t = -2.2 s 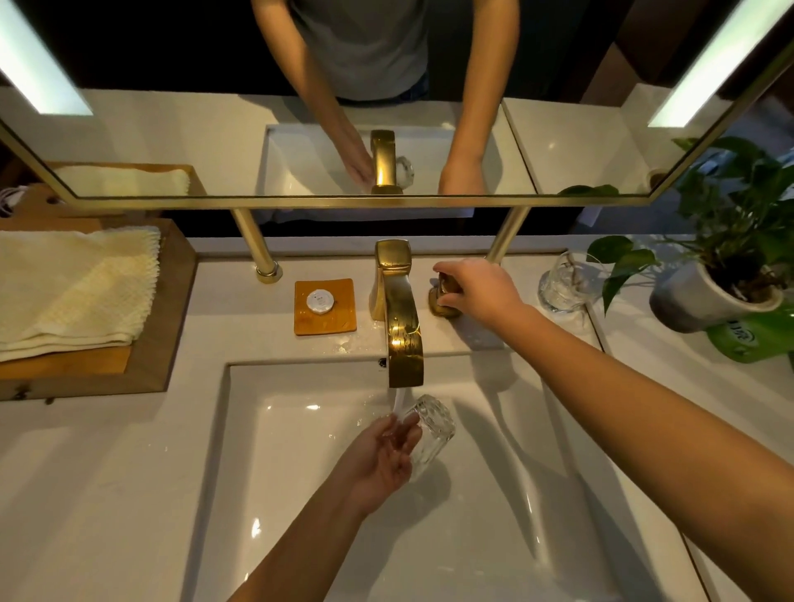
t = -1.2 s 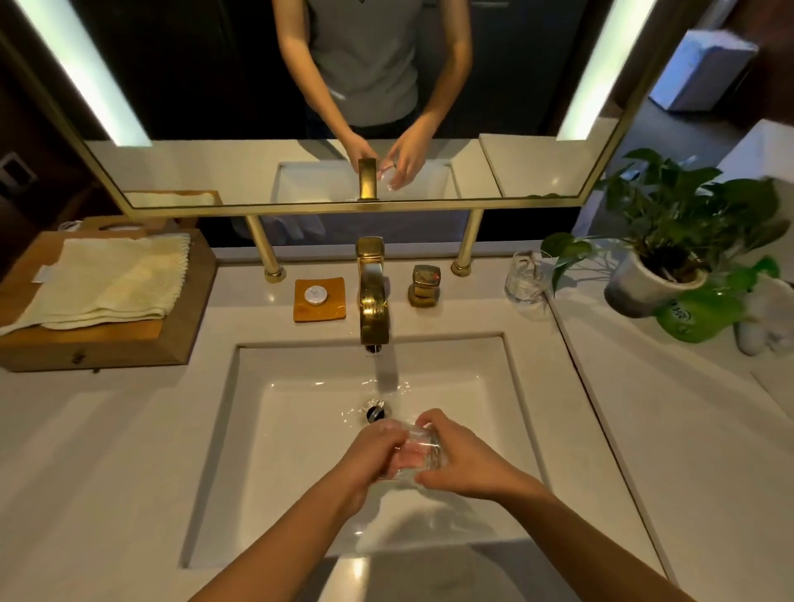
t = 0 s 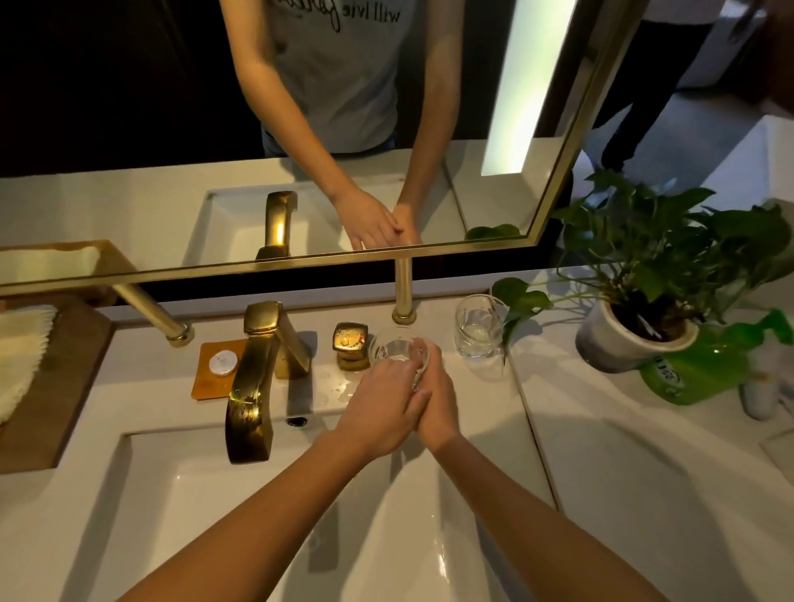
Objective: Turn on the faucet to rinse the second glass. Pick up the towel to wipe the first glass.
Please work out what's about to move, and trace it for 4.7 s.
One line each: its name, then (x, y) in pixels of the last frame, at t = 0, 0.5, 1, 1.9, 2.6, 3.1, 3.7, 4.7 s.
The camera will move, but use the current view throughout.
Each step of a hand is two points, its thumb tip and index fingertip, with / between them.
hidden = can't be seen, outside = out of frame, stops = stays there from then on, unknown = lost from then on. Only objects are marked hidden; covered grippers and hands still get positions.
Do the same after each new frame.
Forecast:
clear faceted drinking glass: (398, 364) (397, 344) stops
pale yellow towel: (20, 356) (20, 356) (20, 356) (20, 356) (20, 356) (29, 383) (78, 421) (335, 520)
left hand: (432, 384)/(427, 357) (427, 362)/(423, 343) (379, 473)/(362, 413) outside outside outside outside/(10, 473) (309, 508)/(333, 501)
right hand: (428, 344)/(402, 346) (417, 340)/(399, 347) (403, 443)/(405, 395) (83, 562)/(101, 475) outside/(26, 356) (38, 396)/(59, 387) outside (392, 416)/(422, 382)

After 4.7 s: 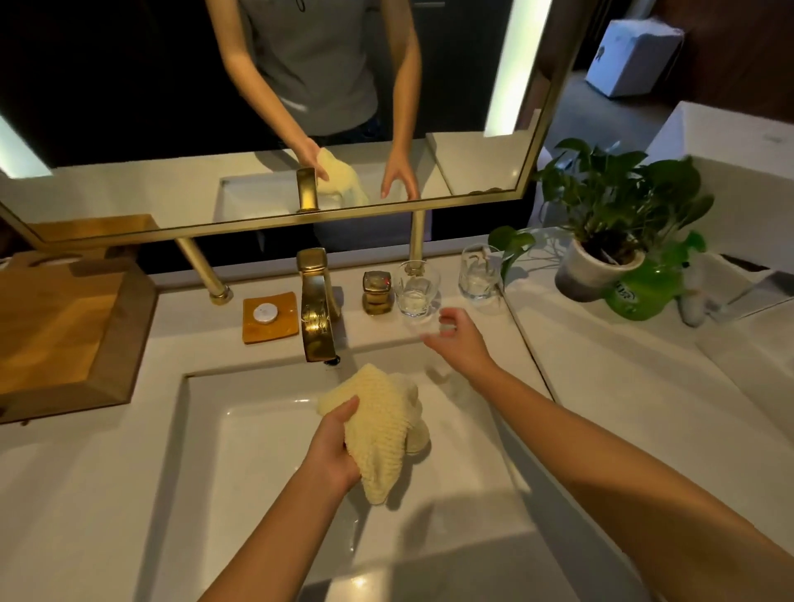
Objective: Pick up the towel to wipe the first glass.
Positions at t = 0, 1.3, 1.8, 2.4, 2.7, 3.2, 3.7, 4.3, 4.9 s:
clear faceted drinking glass: (417, 290) (416, 418) (347, 433) (314, 444) (314, 436) (350, 429) (329, 451) (339, 423) (331, 431)
pale yellow towel: (377, 426) (315, 458) (310, 465) (293, 482) (268, 484) (296, 411) (292, 491) (305, 437) (295, 471)
left hand: (366, 398)/(380, 401) (308, 429)/(325, 428) (372, 461)/(356, 415) (322, 436)/(349, 417) (323, 476)/(341, 426) (371, 453)/(375, 433) (315, 448)/(352, 424) (353, 449)/(356, 412) (335, 398)/(358, 407)
right hand: (419, 335)/(439, 312) (420, 419)/(381, 365) (341, 462)/(315, 401) (323, 487)/(308, 392) (313, 472)/(329, 399) (341, 386)/(339, 447) (324, 489)/(315, 402) (322, 380)/(320, 428) (326, 461)/(327, 391)

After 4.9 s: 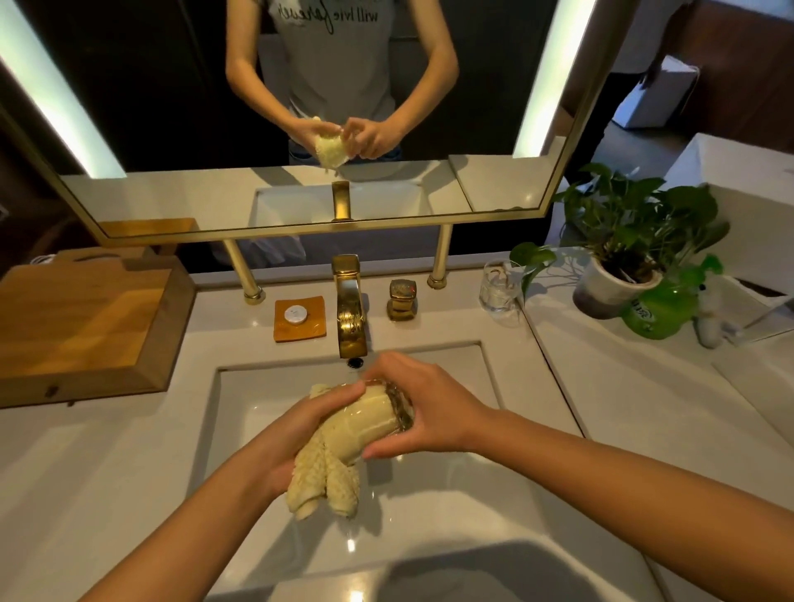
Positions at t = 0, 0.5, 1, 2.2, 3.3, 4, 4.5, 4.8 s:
clear faceted drinking glass: (367, 418) (388, 419) (387, 400) (365, 383) (363, 357) (367, 375) (342, 373) (278, 369)
pale yellow towel: (335, 452) (361, 403) (333, 370) (322, 364) (321, 339) (322, 359) (293, 399) (246, 422)
left hand: (374, 386)/(392, 398) (386, 452)/(400, 411) (347, 361)/(369, 364) (389, 404)/(369, 356) (377, 385)/(357, 342) (369, 398)/(352, 357) (348, 411)/(341, 344) (277, 408)/(274, 359)
right hand: (361, 446)/(363, 381) (387, 394)/(353, 425) (373, 386)/(359, 360) (334, 362)/(342, 330) (338, 322)/(346, 326) (343, 337)/(349, 348) (325, 387)/(329, 321) (254, 387)/(269, 319)

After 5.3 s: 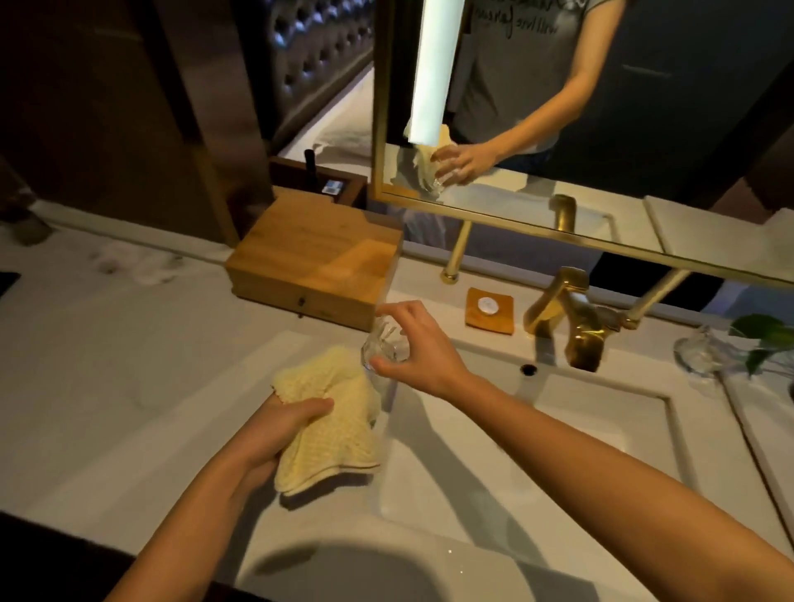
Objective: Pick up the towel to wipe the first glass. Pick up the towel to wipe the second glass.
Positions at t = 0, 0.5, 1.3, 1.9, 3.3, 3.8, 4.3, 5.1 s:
clear faceted drinking glass: (386, 346) (330, 360) (322, 362) stops
clear faceted drinking glass: (702, 353) (702, 353) (702, 353) (702, 353) (644, 460) (625, 446) (554, 402) (590, 386)
pale yellow towel: (328, 420) (243, 435) (516, 447) (644, 453) (580, 453) (591, 439) (532, 412) (570, 409)
left hand: (335, 405)/(334, 388) (242, 414)/(250, 398) (525, 430)/(518, 419) (658, 423)/(642, 430) (593, 434)/(591, 432) (640, 485)/(627, 449) (574, 398)/(558, 381) (629, 410)/(612, 386)
right hand: (368, 357)/(376, 310) (305, 379)/(304, 331) (579, 418)/(525, 394) (692, 423)/(683, 412) (652, 471)/(632, 405) (609, 458)/(584, 428) (583, 382)/(564, 347) (598, 409)/(593, 349)

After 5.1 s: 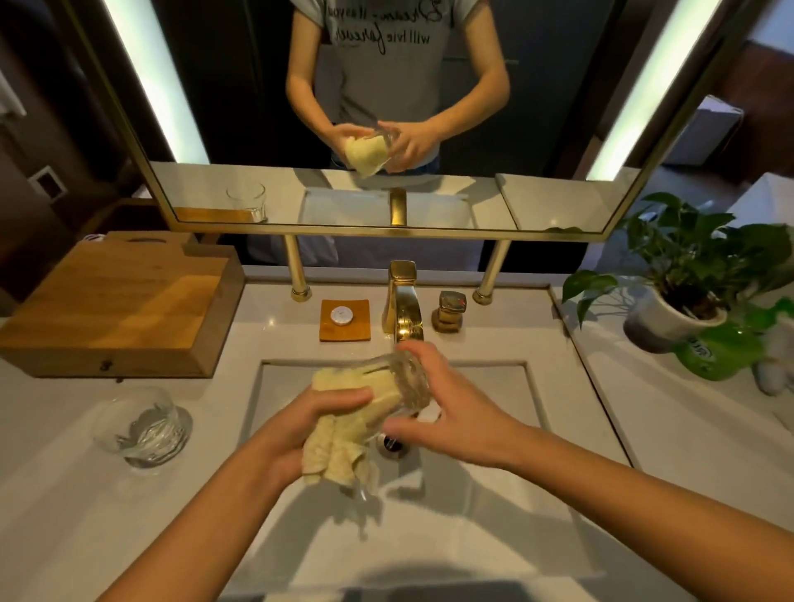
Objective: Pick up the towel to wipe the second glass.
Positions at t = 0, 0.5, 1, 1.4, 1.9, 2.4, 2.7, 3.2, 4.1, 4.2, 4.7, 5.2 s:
clear faceted drinking glass: (385, 389) (391, 405) (389, 409) (385, 378) (397, 396) (397, 374) (391, 377) (396, 403) (385, 368) (384, 379) (387, 372) (400, 383)
pale yellow towel: (345, 426) (376, 405) (354, 437) (356, 395) (382, 395) (378, 389) (362, 399) (377, 404) (340, 369) (336, 373) (348, 382) (356, 366)
left hand: (393, 412)/(400, 384) (420, 446)/(419, 393) (393, 428)/(409, 404) (407, 403)/(404, 366) (425, 425)/(416, 384) (441, 389)/(432, 365) (409, 380)/(410, 367) (432, 426)/(419, 396) (425, 408)/(391, 350) (421, 411)/(397, 361) (408, 421)/(402, 364) (416, 414)/(394, 392)
right hand: (376, 416)/(387, 347) (384, 362)/(386, 385) (382, 426)/(391, 373) (383, 354)/(389, 343) (396, 352)/(393, 416) (401, 328)/(398, 352) (389, 364)/(392, 341) (389, 363)/(389, 412) (380, 371)/(375, 354) (391, 376)/(378, 363) (357, 377)/(369, 330) (383, 345)/(389, 354)

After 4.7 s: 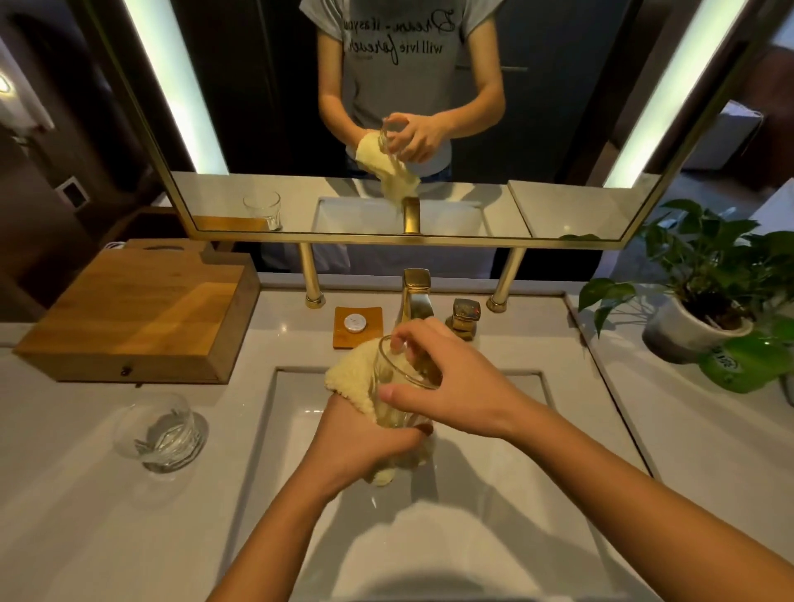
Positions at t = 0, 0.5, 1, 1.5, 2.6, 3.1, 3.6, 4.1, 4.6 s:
clear faceted drinking glass: (404, 382) (416, 393) (392, 419) (388, 389) (337, 415) (148, 520) (56, 576) (17, 592) hidden
pale yellow towel: (363, 391) (371, 376) (401, 476) (347, 380) (343, 479) (223, 578) outside outside (244, 496)
left hand: (424, 431)/(418, 374) (431, 425)/(409, 402) (410, 464)/(420, 393) (417, 429)/(397, 378) (371, 456)/(370, 402) (221, 549)/(215, 515) outside outside/(100, 598) (195, 521)/(219, 457)
right hand: (373, 386)/(384, 339) (398, 355)/(403, 363) (391, 417)/(360, 357) (382, 372)/(368, 341) (338, 422)/(333, 352) (178, 502)/(172, 420) (90, 584)/(46, 520) (140, 517)/(116, 465) (330, 451)/(285, 439)

